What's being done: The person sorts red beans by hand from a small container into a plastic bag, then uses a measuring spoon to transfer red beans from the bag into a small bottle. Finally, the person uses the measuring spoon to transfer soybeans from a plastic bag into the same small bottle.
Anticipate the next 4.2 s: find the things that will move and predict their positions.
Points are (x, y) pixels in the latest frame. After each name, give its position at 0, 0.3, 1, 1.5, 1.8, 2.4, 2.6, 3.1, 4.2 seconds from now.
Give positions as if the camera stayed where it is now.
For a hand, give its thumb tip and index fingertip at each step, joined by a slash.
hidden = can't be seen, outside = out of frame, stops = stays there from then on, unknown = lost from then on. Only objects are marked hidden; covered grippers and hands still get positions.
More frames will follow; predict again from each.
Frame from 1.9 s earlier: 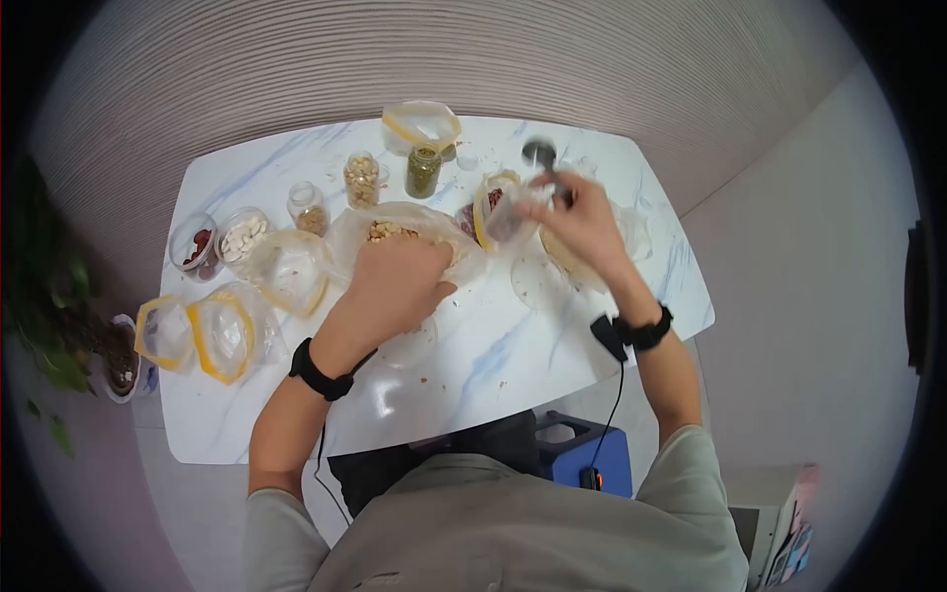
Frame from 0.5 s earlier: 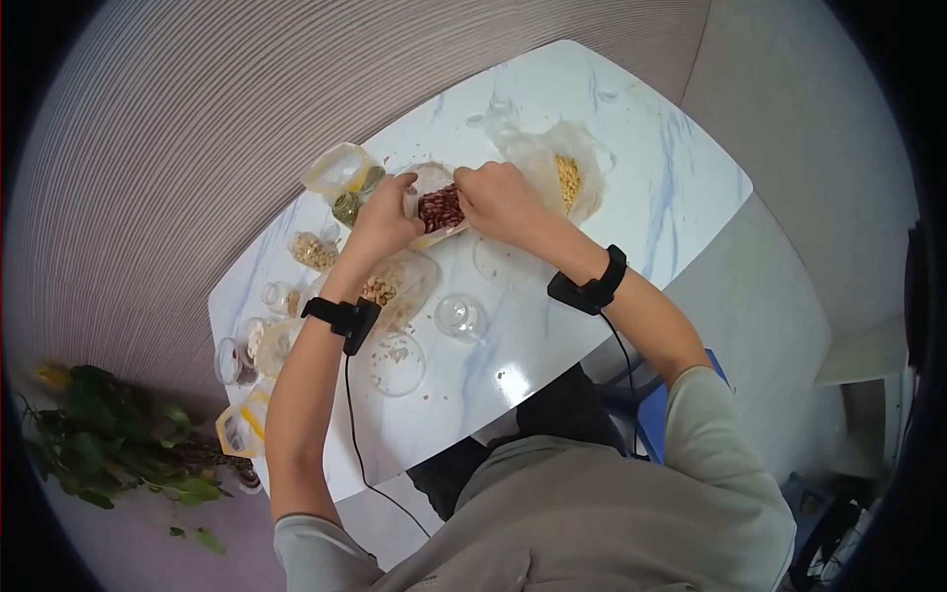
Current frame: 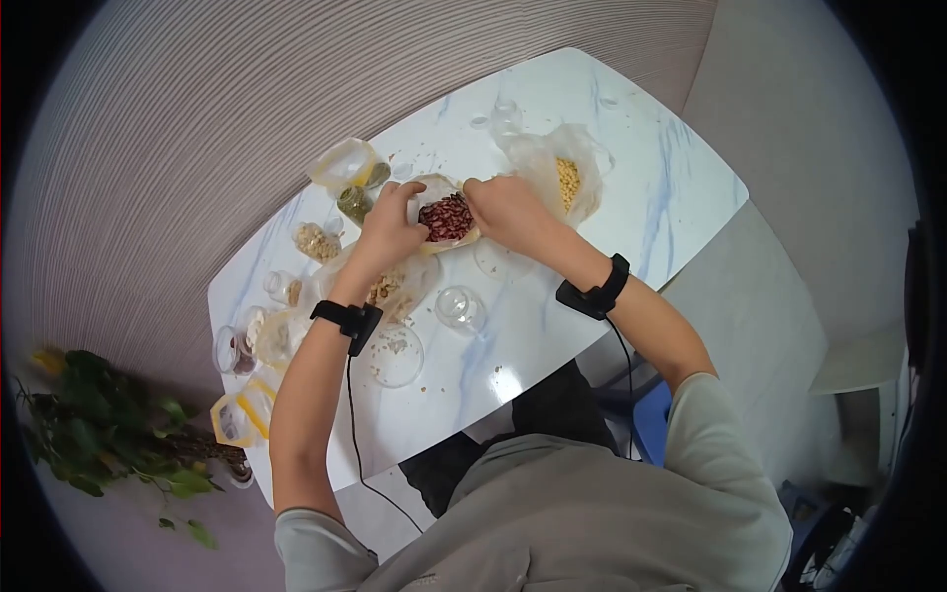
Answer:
metal measuring spoon: hidden (464, 204) (462, 214) (461, 203) (460, 219) (448, 210) (444, 207) (454, 217) (445, 225)
small clear bottle: (460, 308) (460, 308) (457, 308) (435, 262) (434, 260) (448, 289) (449, 294) (442, 284) (434, 282)
left hand: (420, 229)/(419, 184) (418, 230)/(419, 195) (468, 335)/(453, 278) (453, 285)/(422, 254) (454, 284)/(420, 252) (461, 317)/(441, 275) (459, 322)/(442, 276) (453, 311)/(432, 267) (450, 304)/(424, 266)
right hand: (467, 200)/(477, 203) (461, 206)/(464, 211) (484, 196)/(476, 204) (492, 185)/(478, 193) (482, 204)/(472, 212) (472, 217)/(463, 211) (454, 209)/(450, 200) (476, 200)/(466, 207) (468, 234)/(458, 222)

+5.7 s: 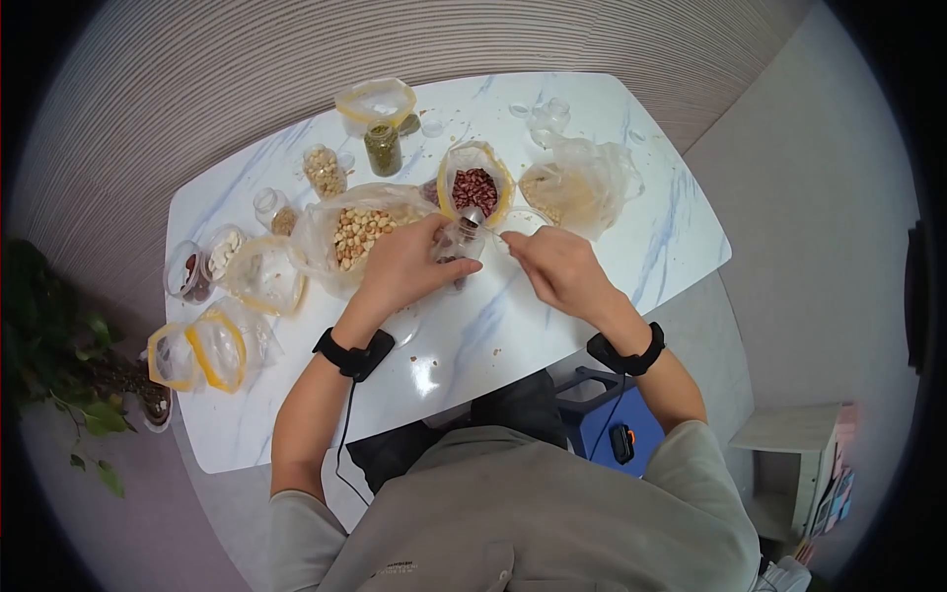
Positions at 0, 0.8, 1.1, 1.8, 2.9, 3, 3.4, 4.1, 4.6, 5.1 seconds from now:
metal measuring spoon: (487, 226) (485, 197) (506, 192) (491, 220) (507, 191) (506, 197) (483, 226) (480, 201) (504, 196) (483, 231)
right hand: (519, 254)/(506, 236) (503, 186)/(490, 191) (536, 185)/(520, 188) (522, 252)/(512, 236) (543, 185)/(526, 189) (545, 188)/(527, 193) (515, 254)/(504, 236) (495, 190)/(483, 196) (543, 189)/(524, 190) (519, 260)/(502, 243)

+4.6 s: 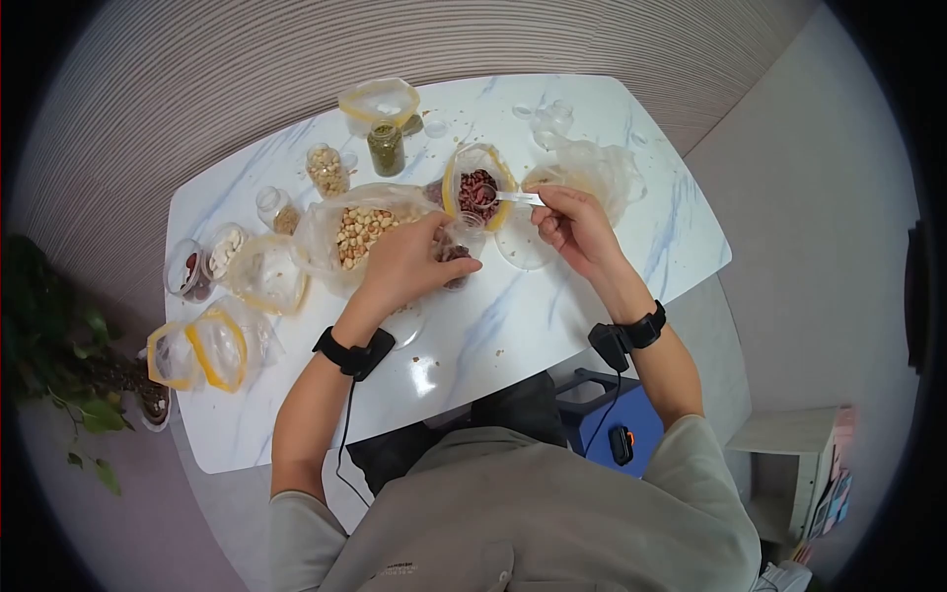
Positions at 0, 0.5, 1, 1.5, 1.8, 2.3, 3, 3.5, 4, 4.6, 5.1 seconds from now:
metal measuring spoon: (507, 197) (488, 232) (485, 204) (510, 198) (509, 204) (496, 215) (484, 201) (508, 194) (496, 210) (484, 212) (510, 193)
right hand: (546, 190)/(528, 192) (523, 261)/(507, 244) (498, 204)/(491, 209) (540, 192)/(522, 193) (547, 198)/(527, 200) (527, 245)/(513, 222) (502, 190)/(489, 195) (546, 187)/(528, 189) (525, 239)/(513, 219) (502, 205)/(488, 207) (544, 192)/(527, 191)

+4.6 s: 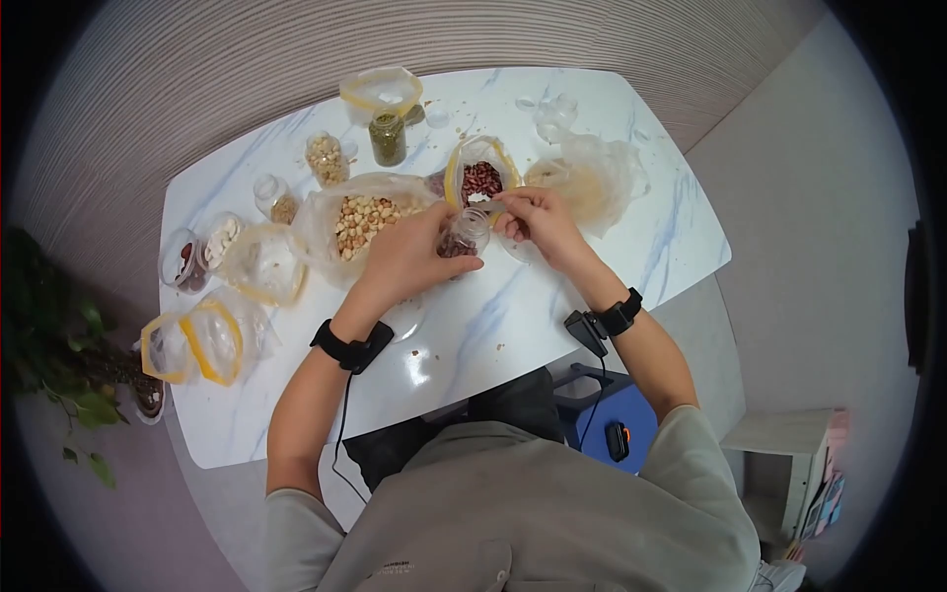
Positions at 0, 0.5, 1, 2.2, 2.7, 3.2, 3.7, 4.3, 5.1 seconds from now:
metal measuring spoon: (487, 204) (514, 185) (493, 215) (505, 185) (491, 214) (512, 200) (509, 190) stops
left hand: (478, 266)/(451, 217) (476, 261)/(443, 214) (475, 259)/(443, 216) (475, 262)/(444, 217) (476, 259)/(442, 220) (476, 274)/(450, 222) (476, 193)/(460, 183) (455, 198)/(456, 174) (474, 280)/(460, 224)
right hand: (505, 198)/(491, 199) (549, 185)/(531, 184) (525, 229)/(510, 209) (538, 179)/(522, 183) (520, 230)/(507, 211) (543, 223)/(533, 203) (516, 202)/(512, 198) (512, 190)/(513, 197) (533, 192)/(514, 195)

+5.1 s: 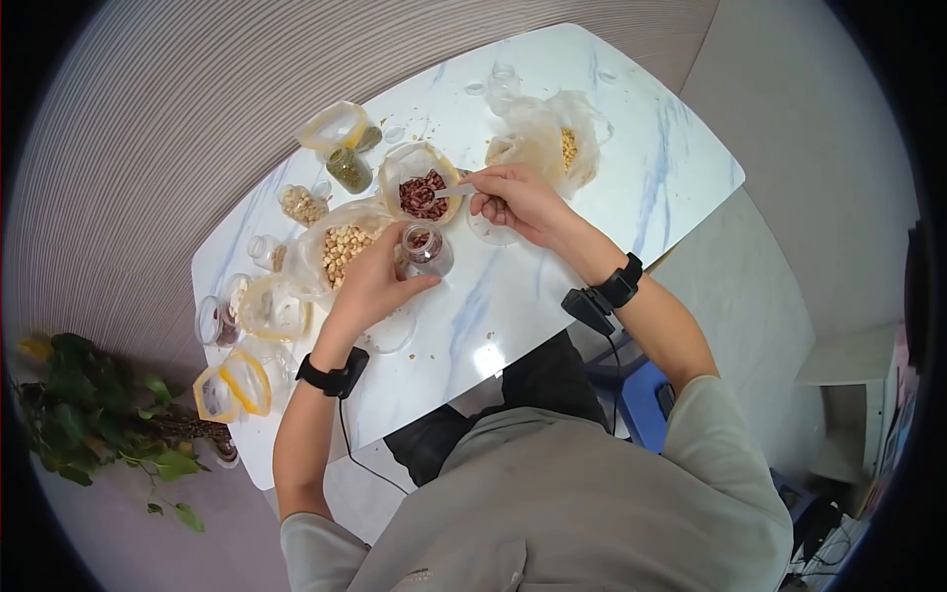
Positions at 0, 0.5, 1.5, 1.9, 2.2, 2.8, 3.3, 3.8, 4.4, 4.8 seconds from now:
metal measuring spoon: (448, 191) (445, 188) (415, 184) (446, 187) (446, 184) (422, 196) (434, 200) (454, 176) (430, 207) (430, 192)
small clear bottle: (425, 252) (421, 246) (429, 251) (431, 236) stops
left hand: (437, 279)/(414, 230) (438, 254)/(407, 228) (434, 275)/(416, 229) (435, 264)/(410, 233) stops
right hand: (473, 177)/(459, 186) (474, 175)/(456, 182) (424, 188)/(420, 181) (469, 170)/(457, 178) (473, 164)/(461, 173) (461, 212)/(439, 199) (443, 195)/(440, 200) (480, 160)/(467, 166) (459, 203)/(448, 198) (460, 200)/(442, 188)

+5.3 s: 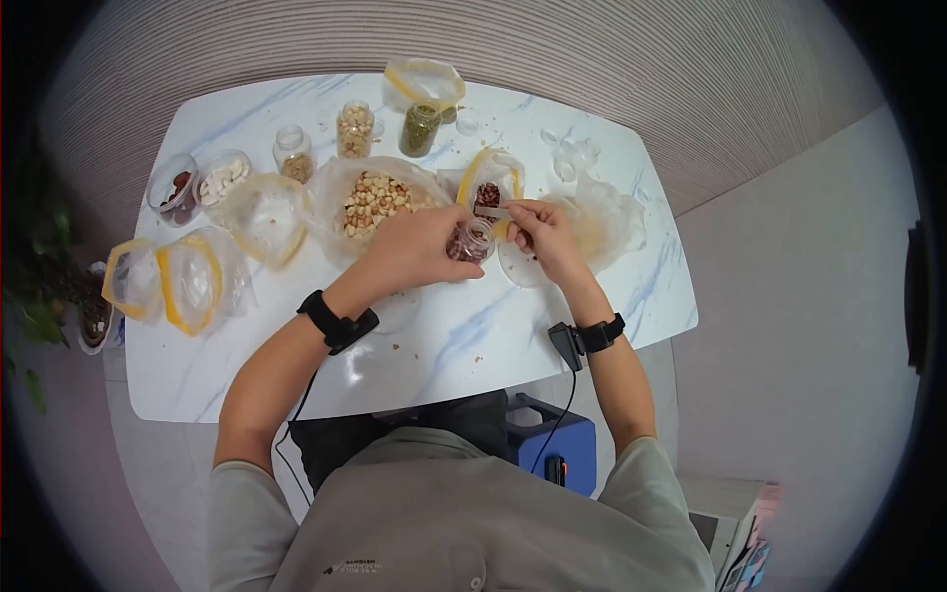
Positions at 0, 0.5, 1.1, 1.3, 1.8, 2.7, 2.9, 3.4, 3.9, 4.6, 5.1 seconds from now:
metal measuring spoon: (494, 212) (528, 211) (497, 234) (513, 214) (496, 221) (521, 212) (512, 225) (512, 209) (496, 213) (520, 220) (522, 214)
right hand: (513, 209)/(499, 209) (562, 213)/(545, 211) (533, 271)/(517, 249) (537, 248)/(531, 228) (506, 224)/(498, 223) (558, 215)/(540, 215) (537, 237)/(530, 225) (531, 224)/(527, 214) (513, 208)/(502, 211) (555, 222)/(539, 222) (546, 246)/(541, 225)

